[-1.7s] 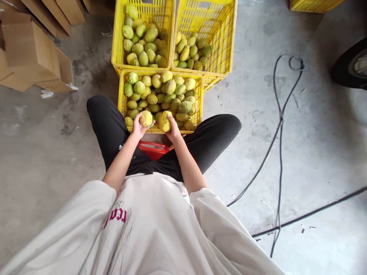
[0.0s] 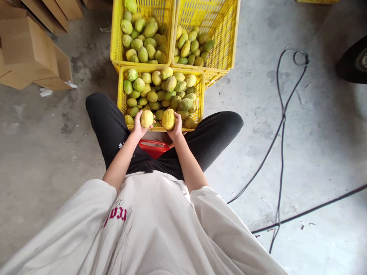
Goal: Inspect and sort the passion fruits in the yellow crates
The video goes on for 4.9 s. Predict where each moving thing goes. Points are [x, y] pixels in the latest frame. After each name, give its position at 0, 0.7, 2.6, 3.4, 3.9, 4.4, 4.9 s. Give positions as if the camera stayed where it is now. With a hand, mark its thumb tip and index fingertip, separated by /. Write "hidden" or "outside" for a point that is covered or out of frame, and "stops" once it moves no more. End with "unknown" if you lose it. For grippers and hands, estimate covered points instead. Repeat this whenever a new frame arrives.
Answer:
left hand: [141, 107]/[150, 109] [147, 111]/[147, 109] [141, 109]/[147, 109] [143, 110]/[147, 108] [146, 110]/[147, 110] [149, 114]/[146, 110] [142, 111]/[148, 110]

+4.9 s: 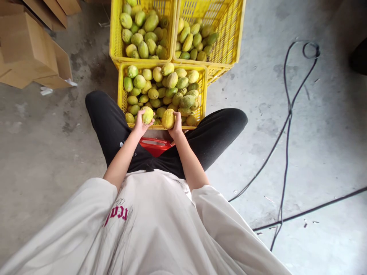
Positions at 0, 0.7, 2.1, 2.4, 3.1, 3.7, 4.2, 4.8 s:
left hand: [143, 109]/[149, 108] [136, 101]/[146, 107] [141, 106]/[146, 106] [144, 105]/[147, 107] [138, 105]/[145, 108] [135, 104]/[146, 103] [141, 105]/[144, 108] [140, 108]/[147, 109]

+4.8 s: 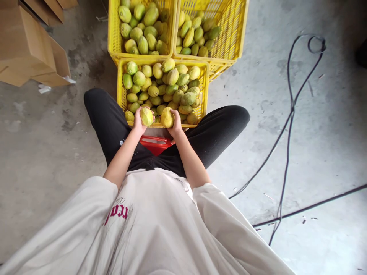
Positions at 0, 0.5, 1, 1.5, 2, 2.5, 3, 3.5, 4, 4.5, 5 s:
left hand: [139, 106]/[147, 107] [141, 105]/[148, 102] [146, 101]/[149, 107] [138, 103]/[149, 105] [142, 101]/[148, 107] [142, 102]/[148, 109] [142, 107]/[150, 106] [147, 107]/[149, 109] [145, 105]/[149, 110] [144, 104]/[148, 107] [140, 108]/[149, 110]

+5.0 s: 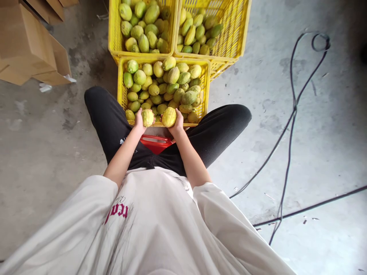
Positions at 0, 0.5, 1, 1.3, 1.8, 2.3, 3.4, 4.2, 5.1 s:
yellow-green oval fruit: [147, 118] [150, 116] [149, 118] [146, 116] [144, 110] [146, 114] [147, 115] [149, 117] [148, 118]
left hand: [140, 107]/[149, 109] [146, 105]/[151, 105] [146, 106]/[149, 109] [141, 102]/[147, 107] [136, 102]/[142, 101] [140, 104]/[147, 105] [141, 105]/[144, 106] [143, 106]/[146, 108] [142, 110]/[152, 107]

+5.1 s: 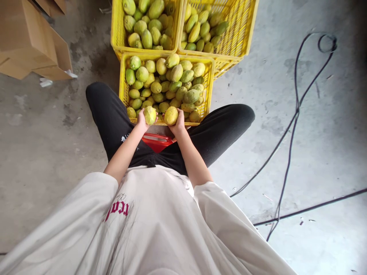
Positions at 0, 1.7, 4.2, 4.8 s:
yellow-green oval fruit: [150, 115] [148, 118] [133, 2] [133, 2]
left hand: [143, 107]/[153, 104] [147, 109]/[147, 111] [143, 105]/[142, 103] [137, 103]/[138, 101]
right hand: [176, 108]/[172, 108] [153, 120]/[157, 115] [155, 128]/[156, 123] [158, 127]/[160, 124]

